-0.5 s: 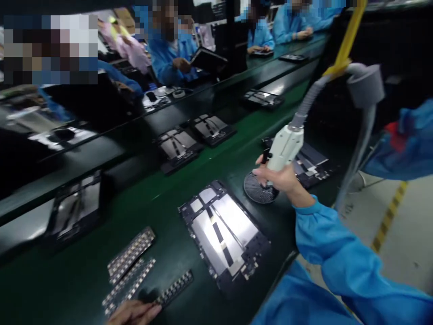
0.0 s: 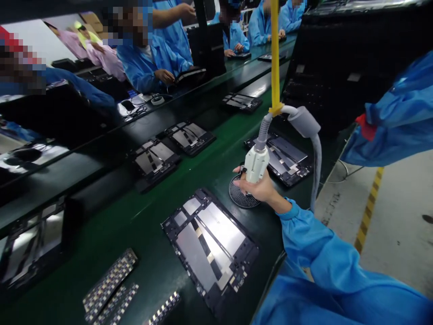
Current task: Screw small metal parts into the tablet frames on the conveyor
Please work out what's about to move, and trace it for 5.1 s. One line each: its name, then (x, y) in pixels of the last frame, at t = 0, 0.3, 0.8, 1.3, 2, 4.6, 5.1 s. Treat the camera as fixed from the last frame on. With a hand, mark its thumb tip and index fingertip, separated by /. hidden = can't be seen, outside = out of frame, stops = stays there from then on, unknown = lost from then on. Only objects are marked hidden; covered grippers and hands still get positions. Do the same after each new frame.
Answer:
white electric screwdriver: (256, 165) (254, 166) (195, 192) (161, 205) (145, 221) hidden (205, 223)
black tablet frame with silver panels: (153, 161) (153, 161) (153, 161) (153, 161) (153, 161) (92, 194) (15, 237)
right hand: (233, 182)/(235, 172) (231, 183)/(235, 176) (164, 234)/(165, 216) (131, 253)/(136, 238) (121, 262)/(125, 253) unknown

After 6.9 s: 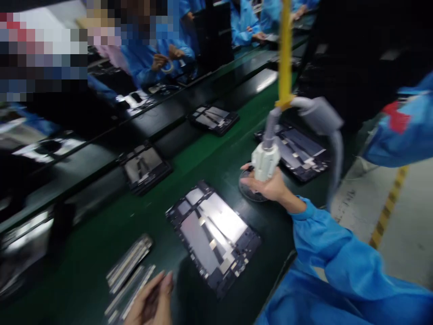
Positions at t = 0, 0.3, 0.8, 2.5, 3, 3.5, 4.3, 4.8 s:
white electric screwdriver: (265, 162) (256, 163) (159, 207) (279, 156) (263, 161) (277, 157) (143, 207) (165, 209)
black tablet frame with silver panels: (213, 235) (213, 235) (213, 235) (213, 235) (213, 235) (213, 235) (213, 235) (223, 226)
right hand: (246, 178)/(248, 170) (217, 196)/(219, 181) (129, 252)/(134, 235) (245, 179)/(250, 168) (240, 180)/(244, 171) (236, 180)/(240, 170) (127, 246)/(131, 233) (138, 252)/(151, 235)

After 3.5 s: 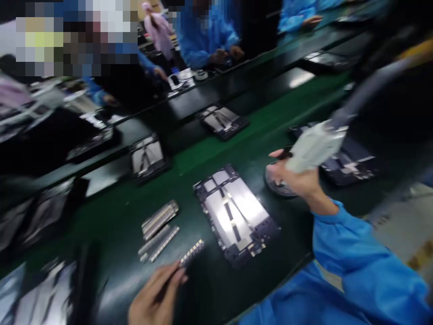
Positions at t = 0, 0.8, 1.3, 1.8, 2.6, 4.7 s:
white electric screwdriver: (315, 148) (177, 175) (195, 180) (244, 177) (237, 185) (273, 154)
black tablet frame with silver panels: (235, 215) (235, 215) (238, 211) (206, 187) (125, 172) (125, 172)
black tablet frame with silver panels: (148, 156) (148, 156) (148, 156) (148, 156) (118, 173) (231, 212)
left hand: (184, 278)/(181, 266) (195, 237)/(200, 226) (246, 278)/(256, 260) (221, 219)/(217, 208) (107, 203)/(113, 187) (216, 210)/(208, 198)
right hand: (266, 166)/(271, 157) (161, 205)/(164, 195) (168, 212)/(177, 202) (215, 180)/(230, 182) (222, 193)/(223, 190) (256, 167)/(251, 152)

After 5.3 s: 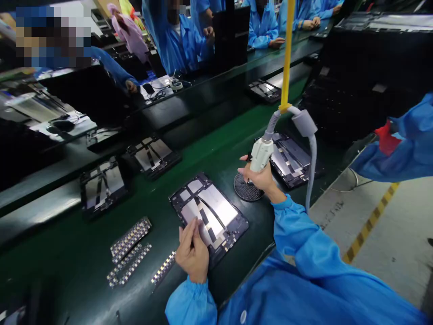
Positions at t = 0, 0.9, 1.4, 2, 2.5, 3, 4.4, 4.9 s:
white electric screwdriver: (261, 155) (252, 170) (240, 170) (165, 190) (165, 194) (165, 201) (250, 169) (163, 183)
left hand: (197, 228)/(194, 219) (181, 241)/(174, 240) (184, 217)/(185, 218) (187, 214)/(183, 212) (186, 212)/(185, 213) (152, 291)/(150, 282) unknown
right hand: (238, 169)/(241, 161) (231, 183)/(236, 176) (202, 195)/(207, 176) (143, 221)/(147, 205) (144, 224)/(150, 208) (147, 227)/(145, 212) (229, 184)/(233, 175) (141, 214)/(145, 201)

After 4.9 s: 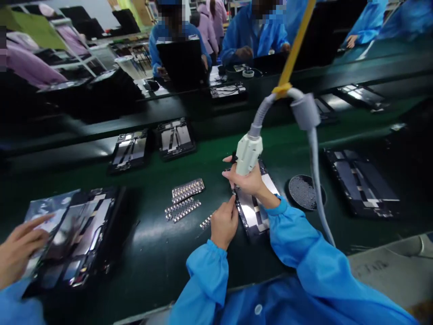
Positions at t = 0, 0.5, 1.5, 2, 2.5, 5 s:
white electric screwdriver: (248, 154) (239, 157) (240, 163) (238, 165) (229, 176) (325, 162)
black tablet frame with silver panels: (176, 138) (176, 138) (176, 138) (176, 138) (176, 138) (228, 190)
left hand: (234, 206)/(236, 197) (234, 207)/(236, 194) (235, 175)/(221, 153) (243, 170)/(233, 153) (237, 181)/(223, 163) (207, 216)/(216, 194)
right hand: (223, 173)/(226, 163) (215, 174)/(218, 165) (215, 180)/(222, 172) (215, 184)/(220, 178) unknown

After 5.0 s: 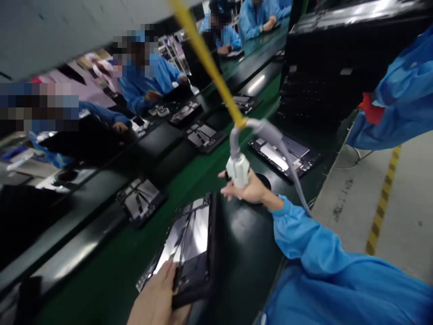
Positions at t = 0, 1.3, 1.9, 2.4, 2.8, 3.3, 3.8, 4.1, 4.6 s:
white electric screwdriver: (238, 171) (257, 166) (220, 198) (175, 219) (173, 224) (173, 234) (235, 170) (259, 165) (247, 174)
black tablet frame with silver panels: (184, 248) (222, 230) stops
narrow strip of small metal parts: hidden (190, 285) (190, 285) (190, 285) (190, 285) (190, 285) (198, 283) (199, 271) (190, 258)
left hand: (180, 292)/(173, 265) (218, 256)/(213, 253) (198, 238)/(198, 240) (200, 233)/(197, 232) (198, 232)/(200, 228) (177, 273)/(179, 270) (195, 292)/(190, 298) (195, 283)/(191, 288) (192, 282)/(186, 279)
right hand: (221, 194)/(220, 182) (242, 180)/(242, 172) (193, 234)/(192, 218) (156, 260)/(159, 242) (157, 258)/(160, 242) (162, 261)/(166, 251) (206, 203)/(211, 190) (238, 184)/(239, 174) (231, 191)/(233, 183)

